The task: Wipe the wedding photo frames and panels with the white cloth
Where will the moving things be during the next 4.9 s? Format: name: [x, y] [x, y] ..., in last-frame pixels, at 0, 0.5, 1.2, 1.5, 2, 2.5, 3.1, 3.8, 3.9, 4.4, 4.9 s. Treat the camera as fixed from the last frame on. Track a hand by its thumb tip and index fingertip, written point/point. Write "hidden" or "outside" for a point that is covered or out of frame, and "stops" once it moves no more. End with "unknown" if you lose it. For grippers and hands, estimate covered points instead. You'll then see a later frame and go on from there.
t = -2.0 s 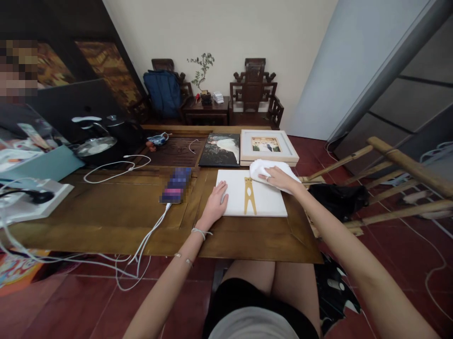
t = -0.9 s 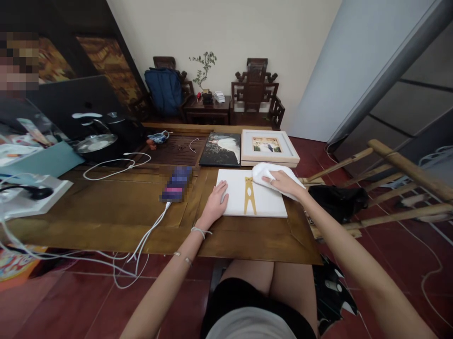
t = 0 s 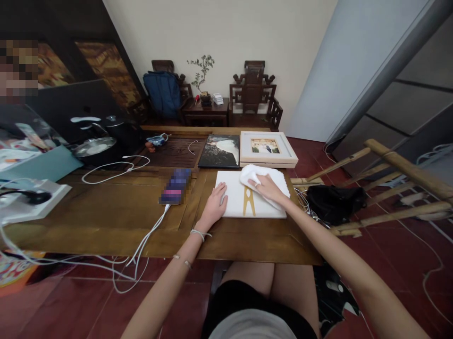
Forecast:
white cloth: [263, 180] [259, 202] [258, 219] [253, 192] [254, 204] [253, 191] [247, 209] [236, 174] [248, 175] [285, 207] [273, 178]
left hand: [227, 196]/[230, 186] [228, 196]/[230, 187] [226, 195]/[230, 186] [225, 195]/[229, 186] [224, 195]/[229, 186] [225, 195]/[230, 186] [220, 187]/[225, 179] [227, 195]/[229, 186] stops
right hand: [250, 179]/[251, 183] [246, 213]/[247, 215] [252, 238]/[240, 238] [239, 198]/[243, 202] [246, 219]/[239, 218] [240, 191]/[242, 195] [245, 225]/[241, 229] [223, 171]/[226, 172] [234, 169]/[236, 171] [277, 218]/[274, 220] [276, 192]/[260, 191]

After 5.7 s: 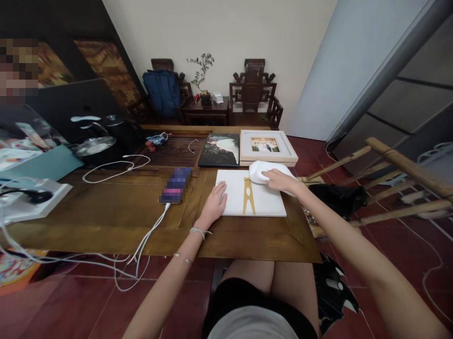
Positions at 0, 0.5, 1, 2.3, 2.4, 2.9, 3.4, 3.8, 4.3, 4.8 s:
white cloth: [271, 174] [286, 214] [272, 175] [263, 208] [264, 213] [255, 179] [257, 197] [251, 193] [255, 183] [248, 211]
left hand: [226, 195]/[229, 186] [227, 194]/[229, 186] [226, 195]/[230, 186] [227, 195]/[230, 185] [227, 195]/[230, 185] [226, 194]/[230, 185] [224, 194]/[229, 185] [224, 194]/[228, 185] [225, 194]/[230, 185] [218, 187]/[221, 177]
right hand: [271, 182]/[263, 181] [296, 236]/[280, 238] [270, 178]/[262, 176] [257, 228]/[249, 229] [259, 235]/[250, 237] [248, 194]/[238, 191] [252, 214]/[240, 212] [237, 208]/[233, 207] [245, 198]/[236, 194] [240, 235]/[233, 236]

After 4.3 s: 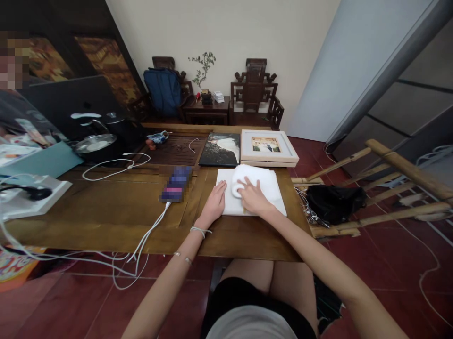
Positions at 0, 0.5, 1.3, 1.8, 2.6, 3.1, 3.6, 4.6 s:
white cloth: [255, 183] [248, 211] [249, 172] [283, 205] [275, 180] [279, 200] [262, 193] [258, 203]
left hand: [225, 193]/[230, 184] [218, 186]/[222, 177] [226, 194]/[229, 184] stops
right hand: [246, 198]/[236, 194] [240, 234]/[233, 235] [243, 173]/[237, 174] [291, 225]/[280, 228] [274, 190]/[267, 191] [284, 214]/[271, 213] [257, 212]/[247, 210] [249, 222]/[240, 221]

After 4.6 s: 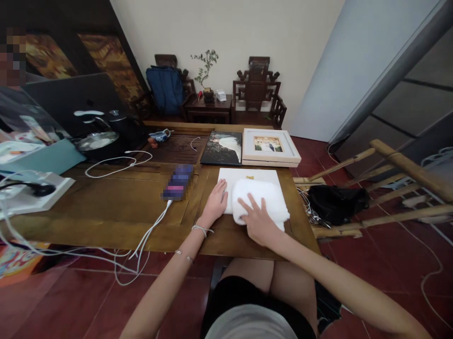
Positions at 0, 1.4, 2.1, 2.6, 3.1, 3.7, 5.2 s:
white cloth: [259, 202] [251, 182] [256, 199] [238, 171] [282, 185] [276, 177] [287, 217]
right hand: [250, 222]/[241, 220] [245, 195]/[235, 191] [251, 215]/[242, 214] [232, 178]/[226, 178] [281, 200]/[272, 199] [276, 187]/[269, 189] [293, 240]/[279, 242]

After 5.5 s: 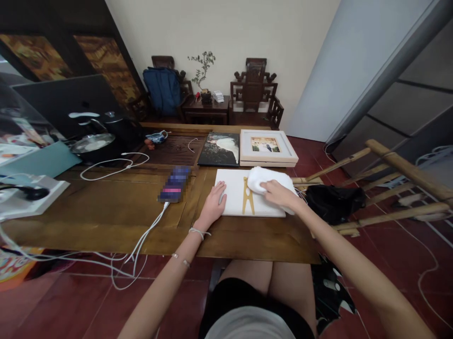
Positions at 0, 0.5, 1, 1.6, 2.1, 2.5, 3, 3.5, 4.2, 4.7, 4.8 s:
white cloth: [271, 183] [262, 215] [255, 176] [254, 189] [255, 206] [255, 182] [244, 214] [243, 175] [279, 184] [279, 201] [276, 186]
left hand: [225, 195]/[229, 186] [226, 195]/[230, 186] [226, 195]/[229, 186] [225, 194]/[228, 184] [224, 194]/[228, 184] [225, 194]/[229, 184] [211, 183]/[219, 178] [225, 194]/[227, 185] stops
right hand: [269, 193]/[260, 193] [256, 240]/[244, 238] [248, 191]/[239, 189] [247, 205]/[238, 203] [245, 227]/[236, 224] [246, 199]/[237, 196] [234, 238]/[226, 239] [233, 181]/[227, 181] [278, 195]/[270, 196] [283, 214]/[275, 217] [277, 194]/[271, 199]

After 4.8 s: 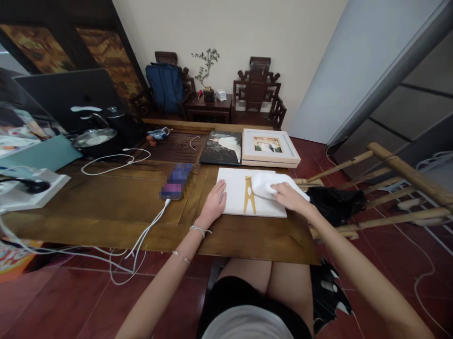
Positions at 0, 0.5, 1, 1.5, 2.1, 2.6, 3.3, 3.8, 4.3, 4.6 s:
white cloth: [278, 186] [280, 191] [274, 196] [265, 200] [255, 177] [264, 195] [254, 182] [253, 200] [253, 202] [257, 198]
right hand: [279, 195]/[273, 199] [278, 202]/[271, 204] [274, 206]/[266, 206] [254, 224]/[247, 221] [249, 191]/[238, 188] [267, 215]/[251, 213] [248, 199]/[236, 195] [247, 216]/[236, 213] [241, 222]/[234, 219] [253, 214]/[240, 212]

